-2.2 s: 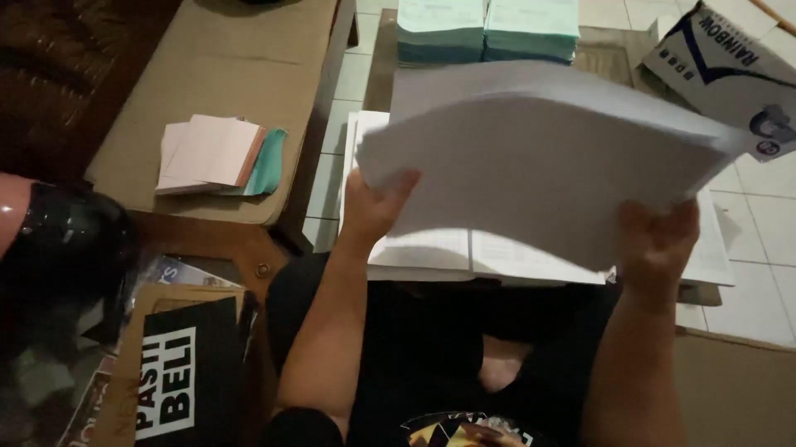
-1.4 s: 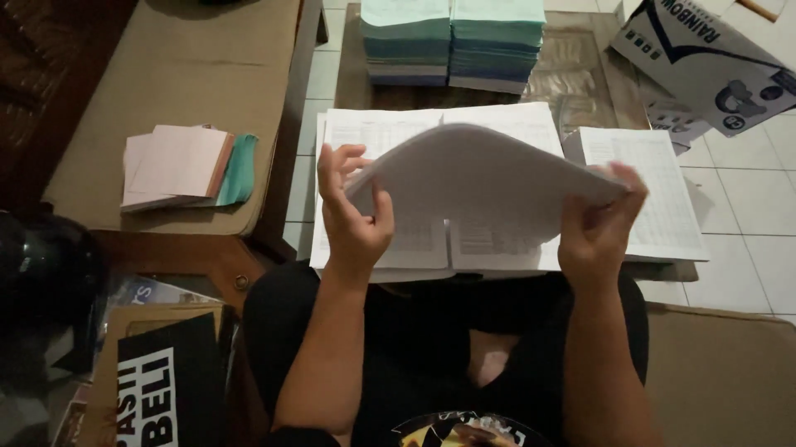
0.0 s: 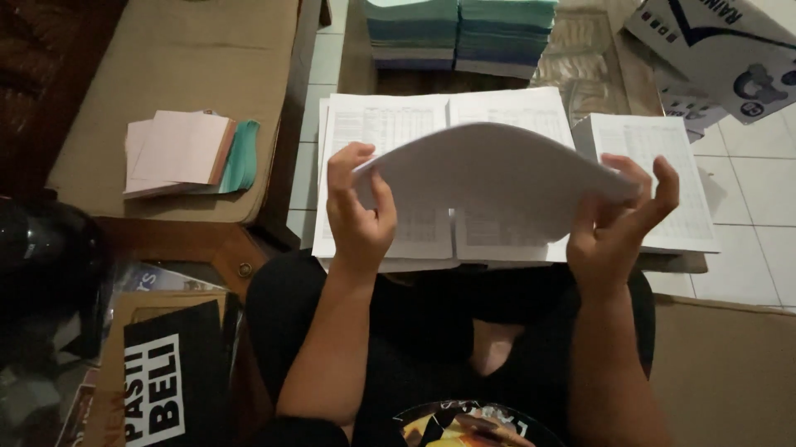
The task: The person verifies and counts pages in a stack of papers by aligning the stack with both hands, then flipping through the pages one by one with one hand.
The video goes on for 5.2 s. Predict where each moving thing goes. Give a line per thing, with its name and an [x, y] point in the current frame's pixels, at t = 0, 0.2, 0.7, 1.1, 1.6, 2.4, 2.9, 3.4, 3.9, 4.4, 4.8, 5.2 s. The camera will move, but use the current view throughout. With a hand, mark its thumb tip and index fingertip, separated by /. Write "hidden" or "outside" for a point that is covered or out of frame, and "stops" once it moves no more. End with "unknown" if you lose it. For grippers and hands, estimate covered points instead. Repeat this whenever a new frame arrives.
stack of printed white papers: [488, 174] [492, 177] [485, 183] [479, 176] [501, 148] [478, 190] [472, 171] [486, 184] [497, 157] [487, 192] [480, 199] [478, 181]
left hand: [374, 171]/[362, 155] [371, 171]/[386, 151] [370, 170]/[382, 152] [378, 161]/[312, 129] [379, 176]/[357, 144] [369, 174]/[377, 159] [391, 176]/[346, 159] [382, 185]/[382, 152] [417, 194]/[425, 164] [370, 183]/[385, 161] [365, 183]/[335, 141] [379, 188]/[373, 155]
right hand: [586, 196]/[657, 167] [601, 189]/[626, 157] [611, 189]/[651, 166] [593, 177]/[668, 146] [578, 191]/[636, 165] [610, 185]/[607, 163] [541, 191]/[568, 163] [571, 197]/[581, 182] [530, 201]/[536, 186] [612, 193]/[611, 166] [609, 198]/[637, 165] [571, 199]/[579, 167]

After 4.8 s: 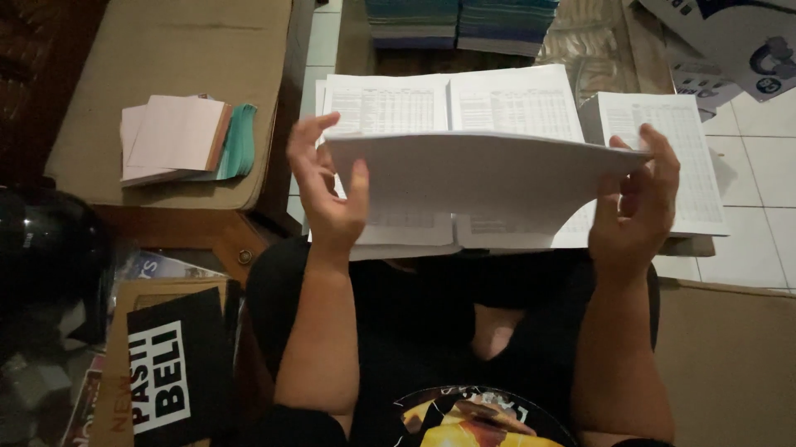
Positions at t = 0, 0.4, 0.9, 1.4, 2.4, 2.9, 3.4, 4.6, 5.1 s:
stack of printed white papers: [479, 180] [479, 161] [427, 198] [432, 202] [507, 95] [509, 109] [544, 114] [668, 157] [663, 161]
left hand: [359, 165]/[326, 121] [376, 170]/[369, 136] [278, 181]/[348, 157] [386, 206]/[387, 152] [431, 144]/[431, 119] [428, 148]/[422, 128] [490, 160]/[469, 140] [641, 182]/[614, 181] [640, 185]/[614, 182]
right hand: [615, 177]/[645, 141] [575, 179]/[584, 146] [502, 273]/[502, 246] [480, 339]/[458, 253] [550, 157]/[552, 131] [544, 164]/[549, 135] [612, 195]/[616, 174] [713, 183]/[706, 172] [714, 183]/[702, 175]

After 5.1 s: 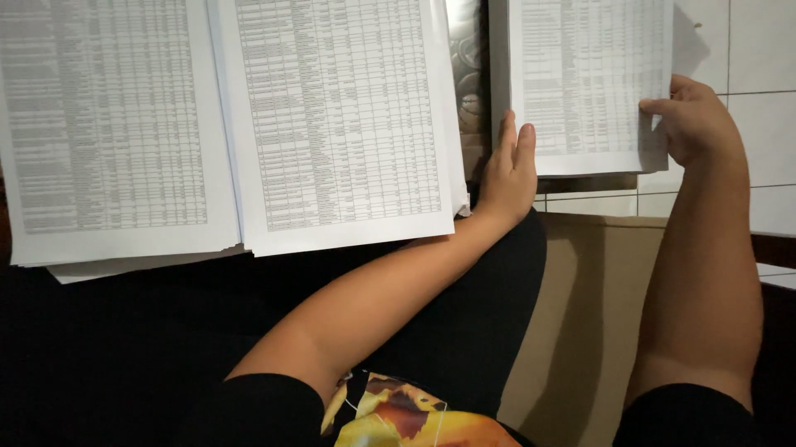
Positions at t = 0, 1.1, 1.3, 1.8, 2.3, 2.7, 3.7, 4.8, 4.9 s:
stack of printed white papers: [591, 68] [566, 78] stops
bunch of printed table sheets: [338, 102] [338, 102] [338, 102] [338, 102] [338, 102] [321, 85] [343, 53] [245, 36] [349, 30]
left hand: [526, 128]/[509, 111] [551, 168]/[502, 127] [495, 302]/[506, 273] [284, 252]/[267, 223] [270, 264]/[264, 223] [224, 251]/[233, 225] [99, 240]/[74, 211] [161, 256]/[153, 241] [244, 241]/[227, 240]
right hand: [647, 104]/[637, 90] [668, 115]/[698, 102] [551, 196]/[556, 174] [333, 256]/[344, 220] [321, 251]/[324, 228] [333, 239]/[331, 225] [339, 185]/[346, 176] [274, 103]/[280, 121] [395, 82]/[408, 109]

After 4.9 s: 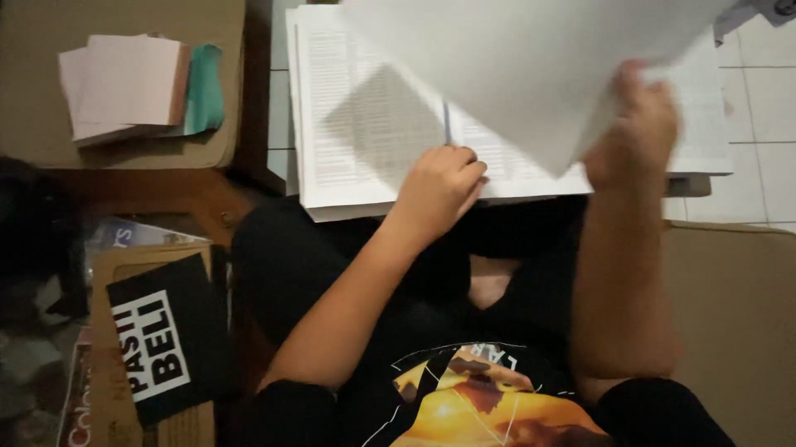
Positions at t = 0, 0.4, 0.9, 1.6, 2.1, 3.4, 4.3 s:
bunch of printed table sheets: [535, 56] [561, 60] [538, 83] [527, 87] stops
left hand: [481, 180]/[472, 178] [495, 196]/[481, 190] [487, 167]/[489, 173] [489, 197]/[481, 187] [488, 198]/[478, 190] [491, 196]/[485, 187] [488, 201]/[481, 179]
right hand: [632, 61]/[627, 81] [562, 126]/[537, 102] [552, 174]/[533, 147] [548, 177]/[519, 150] [538, 177]/[518, 148] [539, 183]/[517, 150] [524, 197]/[517, 151]

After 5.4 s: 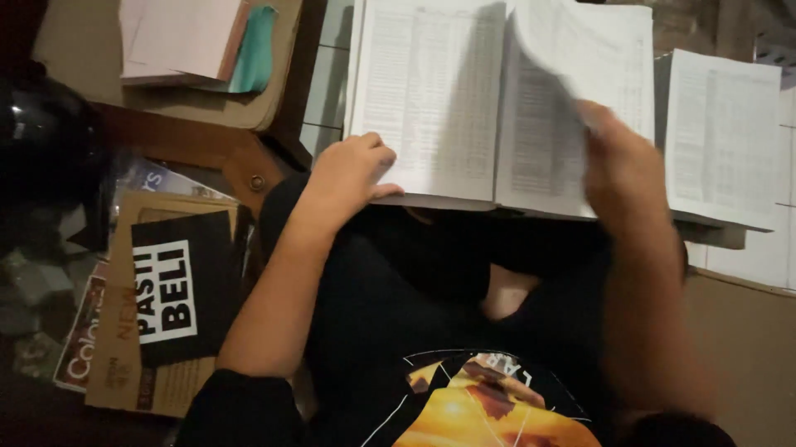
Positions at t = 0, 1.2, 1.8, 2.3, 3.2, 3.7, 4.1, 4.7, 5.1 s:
bunch of printed table sheets: [578, 68] [771, 80] [596, 110] [588, 55] [585, 55] [602, 102] [589, 91] [448, 73] [474, 74]
left hand: [400, 192]/[385, 170] [540, 212]/[520, 195] [532, 192]/[523, 197] [403, 189]/[393, 164] [514, 173]/[521, 160] [531, 195]/[510, 203] [534, 177]/[545, 160] [380, 182]/[378, 181] [462, 152]/[460, 130]
right hand: [595, 136]/[575, 103] [772, 121]/[756, 109] [566, 208]/[564, 168] [604, 125]/[587, 119] [615, 96]/[613, 106] [607, 204]/[574, 168] [606, 195]/[590, 175] [429, 165]/[415, 147] [506, 119]/[498, 120]

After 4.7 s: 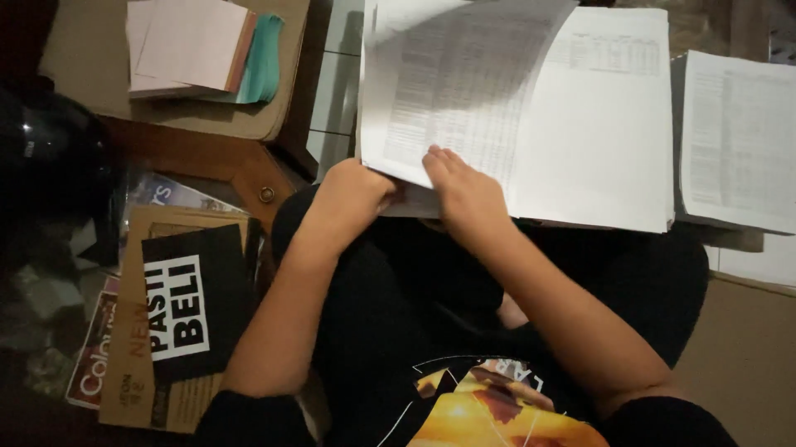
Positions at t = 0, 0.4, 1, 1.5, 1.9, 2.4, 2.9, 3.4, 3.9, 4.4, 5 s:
bunch of printed table sheets: [458, 87] [483, 87] [618, 100] [652, 87] [473, 93] [488, 84] [615, 91] [591, 86] [453, 93] [563, 74] [607, 122]
left hand: [388, 196]/[387, 195] [474, 169]/[473, 147] [527, 212]/[520, 216] [447, 188]/[437, 165] [399, 206]/[391, 199] [460, 160]/[476, 139] [550, 222]/[533, 210] [504, 182]/[496, 170] [388, 200]/[389, 195] [501, 183]/[506, 173] [538, 204]/[538, 211]
right hand: [439, 179]/[424, 161] [516, 132]/[507, 132] [619, 199]/[602, 164] [682, 128]/[671, 155] [454, 163]/[438, 144] [518, 133]/[511, 142] [662, 170]/[631, 142] [629, 181]/[624, 176] [446, 177]/[430, 159] [576, 127]/[564, 128] [603, 217]/[577, 184]

